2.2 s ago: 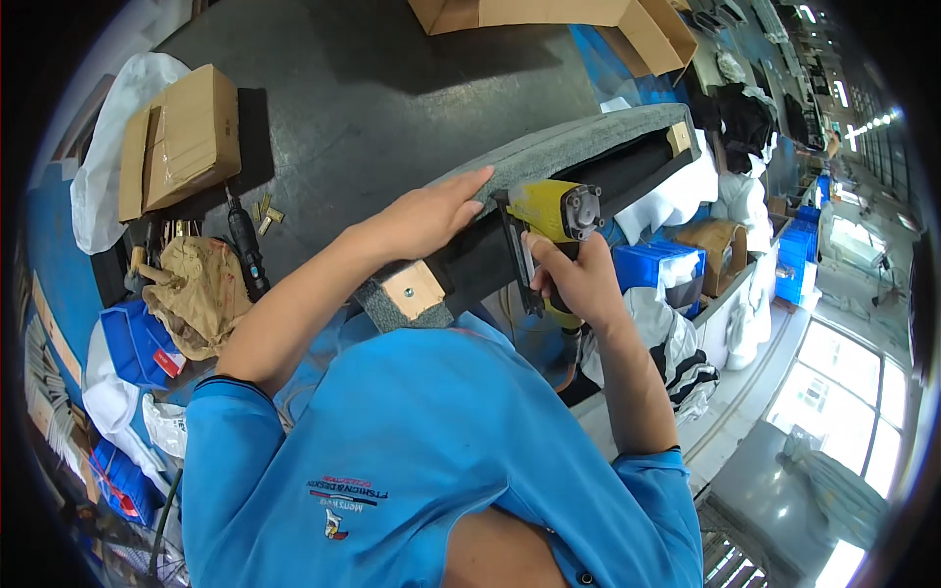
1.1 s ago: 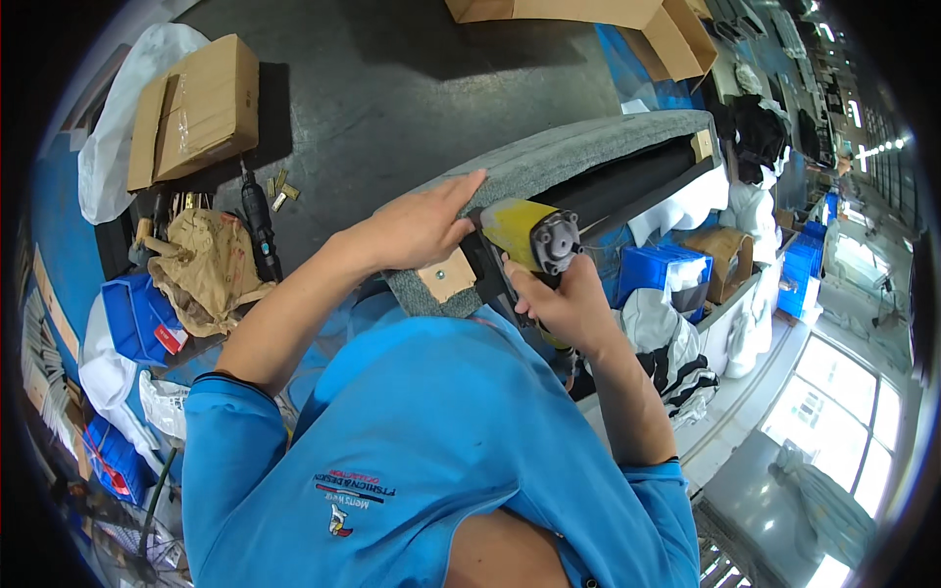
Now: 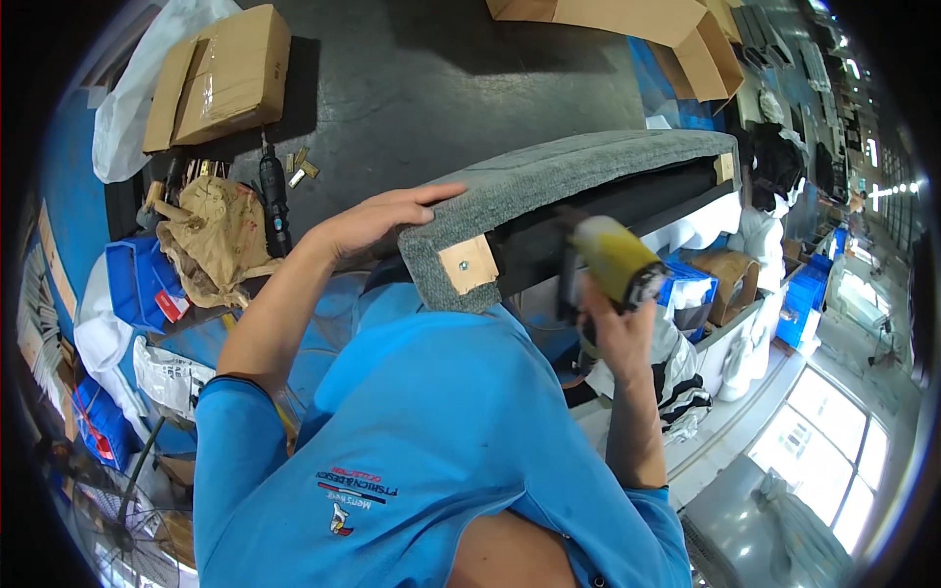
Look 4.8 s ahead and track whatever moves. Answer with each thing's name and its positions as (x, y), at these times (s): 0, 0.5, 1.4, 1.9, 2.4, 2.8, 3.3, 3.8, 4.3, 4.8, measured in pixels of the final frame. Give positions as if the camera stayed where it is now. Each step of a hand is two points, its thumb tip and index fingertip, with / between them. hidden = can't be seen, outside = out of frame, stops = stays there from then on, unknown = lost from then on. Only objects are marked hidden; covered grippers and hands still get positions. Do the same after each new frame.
yellow pneumatic staple gun: (609, 272) (631, 247) (649, 231) (678, 195) (735, 208) (717, 204) (724, 200) (726, 167) (715, 167) (703, 169)
grey upholstered panel with black lining: (573, 203) (595, 198) (602, 188) (612, 194) (619, 175) (616, 163) (611, 163) (611, 171) (606, 172) (619, 165)
left hand: (435, 215)/(465, 191) (469, 180)/(478, 187) (609, 156)/(622, 123) (537, 154)/(529, 126) (609, 165)/(609, 134) (652, 132)/(654, 114) (659, 132)/(660, 121) (653, 149)/(668, 141) (658, 151)/(668, 145) (623, 142)/(637, 133)
right hand: (585, 278)/(584, 274) (593, 232)/(640, 256) (632, 247)/(655, 226) (678, 220)/(692, 179) (730, 207)/(722, 207) (711, 200)/(702, 204) (715, 200)/(709, 203) (719, 172)/(711, 173) (707, 174)/(699, 169) (694, 174)/(686, 174)

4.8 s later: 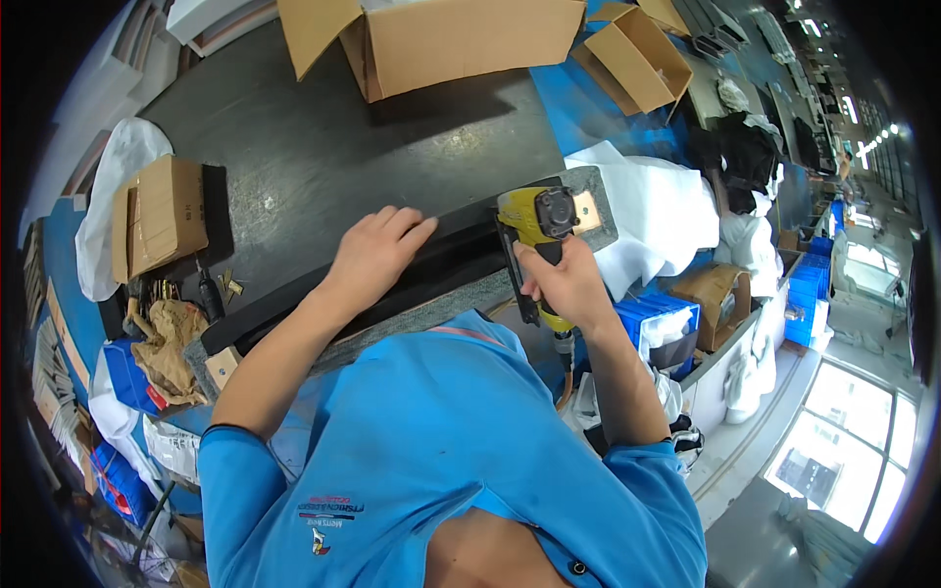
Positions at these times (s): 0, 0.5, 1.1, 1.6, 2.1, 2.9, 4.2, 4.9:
yellow pneumatic staple gun: (537, 235) (541, 231) (489, 255) (424, 279) (448, 279) (473, 310) (465, 340) (409, 339)
grey upholstered panel with black lining: (412, 272) (405, 281) (397, 293) (378, 296) (391, 290) (390, 337) (398, 336) (383, 343)
left hand: (418, 241)/(430, 225) (384, 260)/(402, 243) (388, 270)/(410, 249) (367, 291)/(377, 274) (182, 330)/(211, 318) (299, 367)/(304, 343) (335, 337)/(356, 311) (342, 346)/(360, 321)
right hand: (516, 249)/(517, 248) (519, 248)/(525, 243) (466, 276)/(470, 276) (407, 305)/(419, 300) (426, 299)/(432, 292) (446, 325)/(458, 319) (437, 347)/(448, 339) (391, 365)/(403, 353)

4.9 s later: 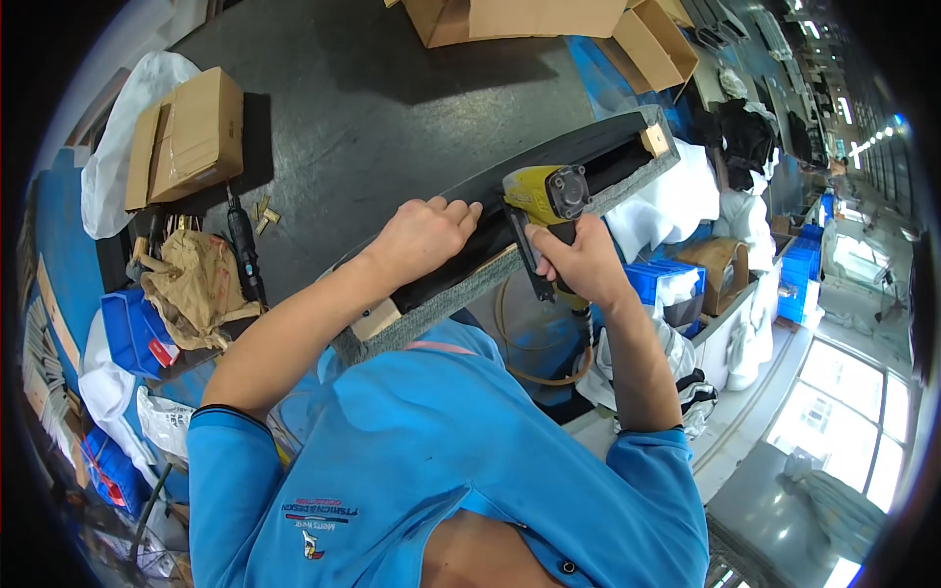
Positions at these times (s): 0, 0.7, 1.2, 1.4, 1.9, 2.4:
yellow pneumatic staple gun: (544, 212) (524, 225) (478, 254) (454, 271) (436, 285) (565, 256)
grey upholstered panel with black lining: (500, 228) (479, 229) (474, 236) (474, 235) (473, 232) (483, 232)
left hand: (452, 232)/(475, 206) (394, 263)/(403, 244) (399, 276)/(406, 252) (393, 288)/(400, 267) (348, 273)/(353, 252) (352, 257)/(350, 244)
right hand: (528, 234)/(529, 232) (501, 244)/(501, 246) (460, 279)/(468, 286) (438, 302)/(448, 311) (427, 318)/(426, 311) (535, 270)/(537, 266)

